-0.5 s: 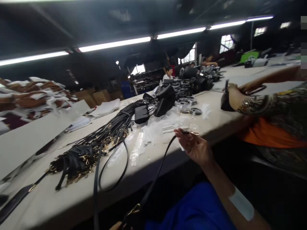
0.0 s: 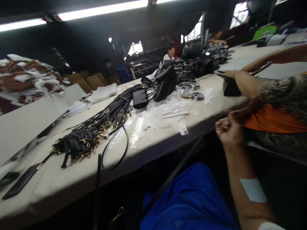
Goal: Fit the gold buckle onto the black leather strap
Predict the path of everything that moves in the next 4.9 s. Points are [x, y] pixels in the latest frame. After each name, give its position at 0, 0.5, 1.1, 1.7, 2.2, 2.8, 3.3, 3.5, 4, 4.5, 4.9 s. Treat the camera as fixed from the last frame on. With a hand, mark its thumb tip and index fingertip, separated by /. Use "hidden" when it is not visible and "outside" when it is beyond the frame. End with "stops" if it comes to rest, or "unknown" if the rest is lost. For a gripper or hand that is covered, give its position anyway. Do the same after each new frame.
long black leather strap with gold clasp: [177, 170] [165, 181] [151, 194] [153, 189] [156, 181] [137, 172] [135, 176] [145, 181] [152, 170] [160, 157] [153, 165]
short black strap with gold buckle: hidden [108, 189] [140, 175] [141, 172] [144, 167] [112, 149] [106, 173] hidden hidden hidden [139, 183]

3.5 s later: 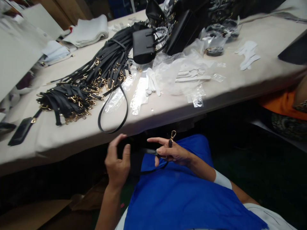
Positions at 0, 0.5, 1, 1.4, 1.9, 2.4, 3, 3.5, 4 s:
long black leather strap with gold clasp: [150, 152] [160, 146] [176, 137] [159, 137] [159, 136] [157, 138] [153, 137] [182, 151] [175, 156]
short black strap with gold buckle: hidden hidden hidden [142, 149] [143, 148] [131, 148] [122, 145] [103, 150] [144, 156]
right hand: [159, 149]/[149, 140] [187, 120]/[177, 120] [184, 111]/[170, 113] [171, 121]/[163, 127] [177, 124]/[172, 126] [186, 122]/[181, 121] [188, 129]/[184, 118] unknown

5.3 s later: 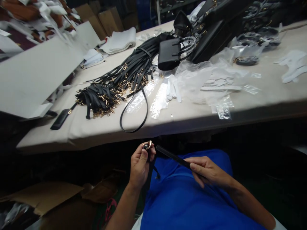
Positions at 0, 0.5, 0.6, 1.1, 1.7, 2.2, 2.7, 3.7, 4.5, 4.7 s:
long black leather strap with gold clasp: [185, 164] [181, 162] [181, 162] [184, 153] [188, 157] [210, 151] [207, 151] [193, 158] [190, 162] [191, 161]
short black strap with gold buckle: [151, 157] [155, 156] [157, 156] [180, 154] [172, 160] [181, 158] [179, 160] [175, 161] [176, 162] [181, 158]
left hand: [146, 149]/[152, 145] [151, 149]/[158, 145] [157, 151]/[161, 147] [179, 159]/[179, 146] [169, 159]/[172, 158] [182, 163]/[184, 150] [180, 163]/[179, 154] [173, 162]/[176, 154] [178, 161]/[179, 156] [181, 162]/[181, 157]
right hand: [189, 163]/[179, 162] [187, 165]/[177, 165] [187, 163]/[177, 166] [184, 143]/[179, 146] [188, 154]/[186, 152] [196, 167]/[193, 160] [184, 177]/[175, 173] [197, 147]/[189, 148] [187, 154]/[184, 152] [187, 165]/[184, 154]

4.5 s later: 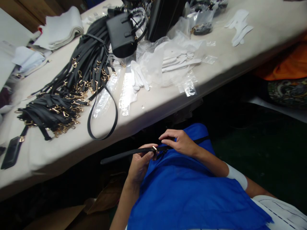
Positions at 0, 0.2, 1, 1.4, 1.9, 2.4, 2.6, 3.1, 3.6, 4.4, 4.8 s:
long black leather strap with gold clasp: [167, 148] [166, 147] [179, 137] [180, 141] [178, 136] [179, 138] [178, 140] [177, 139] [177, 140] [176, 140] [177, 136]
short black strap with gold buckle: [154, 153] [156, 148] [158, 147] [156, 148] [158, 150] [161, 151] [161, 152] [162, 152] [162, 152] [162, 153] [158, 149]
left hand: [154, 152]/[156, 145] [158, 151]/[159, 146] [162, 147]/[162, 143] [162, 147]/[161, 143] [161, 151]/[160, 143] [161, 151]/[161, 146] [161, 153]/[161, 148] [163, 151]/[161, 146] [163, 152]/[162, 144] [163, 153]/[163, 145] [161, 150]/[160, 143]
right hand: [162, 141]/[159, 140] [161, 153]/[157, 144] [166, 141]/[167, 146] [166, 145]/[166, 148] [166, 154]/[164, 156] [165, 160]/[162, 160] [165, 158]/[163, 161] [165, 160]/[161, 161] [165, 159]/[161, 160] [166, 161]/[161, 161] [163, 148]/[161, 140]

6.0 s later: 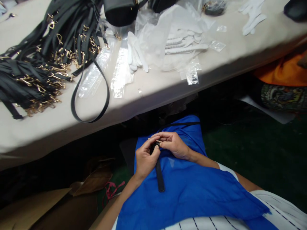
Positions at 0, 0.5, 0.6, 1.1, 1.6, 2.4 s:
long black leather strap with gold clasp: [177, 125] [177, 125] [177, 125] [175, 128] [164, 131] [159, 145]
short black strap with gold buckle: [156, 145] [155, 147] [156, 147] [155, 141] [154, 140] [140, 147]
left hand: [159, 145]/[159, 138] [157, 147]/[159, 139] [157, 147]/[159, 140] [154, 139]/[157, 135] [152, 138]/[155, 133] [141, 145]/[145, 141]
right hand: [159, 146]/[152, 138] [157, 148]/[151, 139] [157, 148]/[152, 139] [159, 135]/[156, 132] [162, 138]/[155, 130] [154, 144]/[146, 141]

